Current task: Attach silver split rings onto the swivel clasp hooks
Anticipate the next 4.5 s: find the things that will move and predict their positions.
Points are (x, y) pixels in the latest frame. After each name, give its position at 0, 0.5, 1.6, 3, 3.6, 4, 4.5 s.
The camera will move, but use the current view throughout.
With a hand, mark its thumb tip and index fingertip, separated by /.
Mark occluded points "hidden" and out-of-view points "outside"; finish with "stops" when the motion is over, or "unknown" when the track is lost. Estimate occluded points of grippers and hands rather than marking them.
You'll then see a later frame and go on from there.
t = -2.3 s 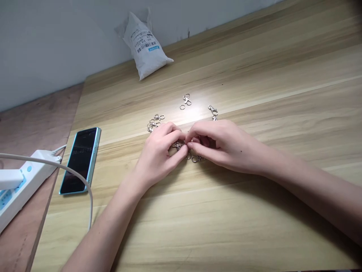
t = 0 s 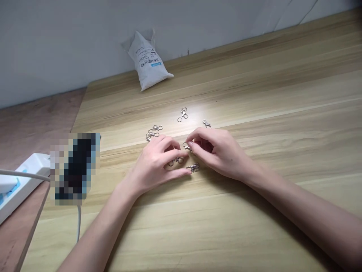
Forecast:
small bunch of silver clasps and rings: (194, 168) (191, 161) (177, 158) stops
left hand: (189, 167)/(187, 157) (188, 163)/(188, 159) (180, 149)/(181, 145) (179, 151)/(185, 152) (179, 152)/(186, 153) (179, 154)/(184, 156) (178, 149)/(178, 152)
right hand: (193, 144)/(191, 148) (193, 145)/(191, 149) (188, 146)/(190, 154) (191, 149)/(202, 167) (186, 151)/(193, 169) (184, 149)/(191, 170) (188, 147)/(200, 163)

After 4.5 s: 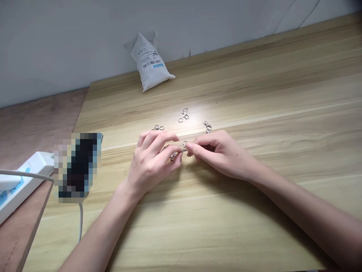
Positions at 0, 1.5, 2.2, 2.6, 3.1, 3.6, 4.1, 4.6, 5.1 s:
left hand: (179, 149)/(179, 152) (178, 147)/(181, 147) (178, 149)/(179, 153) (182, 152)/(182, 155) (181, 149)/(182, 149) (182, 151)/(184, 152) (181, 150)/(182, 153) (181, 151)/(183, 153) (183, 155)/(182, 159)
right hand: (189, 147)/(201, 163) (186, 146)/(185, 159) (185, 148)/(180, 161) (186, 149)/(188, 158) (185, 149)/(184, 155) (188, 153)/(188, 158) (186, 152)/(187, 160) (187, 150)/(187, 156) (187, 155)/(190, 161)

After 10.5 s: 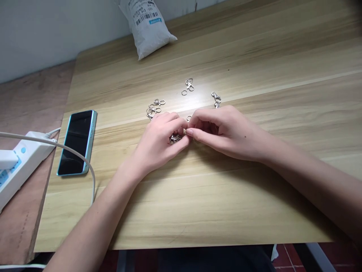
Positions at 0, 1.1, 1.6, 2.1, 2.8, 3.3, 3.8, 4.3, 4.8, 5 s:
silver swivel clasp with split ring: (187, 125) (188, 124) (188, 124) (188, 124) (187, 123) (190, 120) (192, 119) (192, 120) (191, 122) (190, 124)
left hand: (187, 135)/(184, 139) (186, 134)/(184, 138) (187, 134)/(185, 138) (187, 134)/(184, 138) (186, 130)/(186, 133) (185, 122)/(186, 121) (181, 120)/(183, 119) (183, 121)/(183, 121) (186, 127)/(186, 128) (188, 131)/(188, 134)
right hand: (193, 132)/(198, 138) (191, 133)/(197, 139) (191, 133)/(196, 138) (191, 133)/(198, 139) (193, 132)/(195, 134) (195, 122)/(198, 128) (199, 115)/(203, 123) (200, 118)/(204, 125) (198, 123)/(200, 129) (196, 127)/(198, 132)

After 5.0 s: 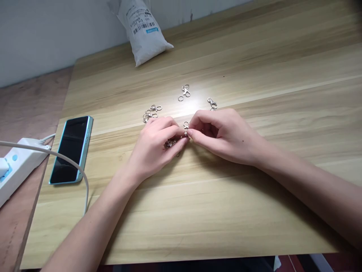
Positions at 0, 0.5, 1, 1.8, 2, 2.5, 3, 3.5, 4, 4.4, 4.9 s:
left hand: (185, 137)/(184, 140) (185, 139)/(185, 141) (184, 138)/(185, 141) (178, 129)/(180, 133) (178, 129)/(179, 132) (180, 129)/(177, 135) (175, 127)/(175, 133) (176, 127)/(176, 136) (176, 128)/(176, 133) (177, 126)/(178, 130) (174, 126)/(176, 130)
right hand: (193, 134)/(195, 138) (191, 136)/(196, 141) (192, 136)/(197, 141) (195, 130)/(196, 137) (195, 130)/(197, 137) (194, 129)/(196, 137) (193, 125)/(197, 135) (192, 126)/(197, 135) (190, 123)/(190, 132) (191, 118)/(190, 128) (190, 123)/(188, 130)

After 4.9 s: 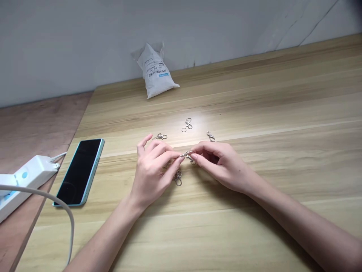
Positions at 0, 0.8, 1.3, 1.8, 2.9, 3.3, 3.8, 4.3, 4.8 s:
left hand: (180, 157)/(181, 160) (178, 156)/(179, 161) (180, 156)/(182, 153) (183, 159)/(187, 161) (181, 158)/(186, 155) (179, 158)/(183, 160) (175, 156)/(179, 158) (174, 159)/(183, 160) (165, 151)/(169, 152)
right hand: (194, 156)/(192, 162) (196, 155)/(194, 159) (196, 156)/(190, 155) (194, 159)/(190, 162) (194, 157)/(185, 157) (189, 164)/(179, 157) (189, 169)/(191, 174) (185, 168)/(194, 179) (198, 152)/(201, 157)

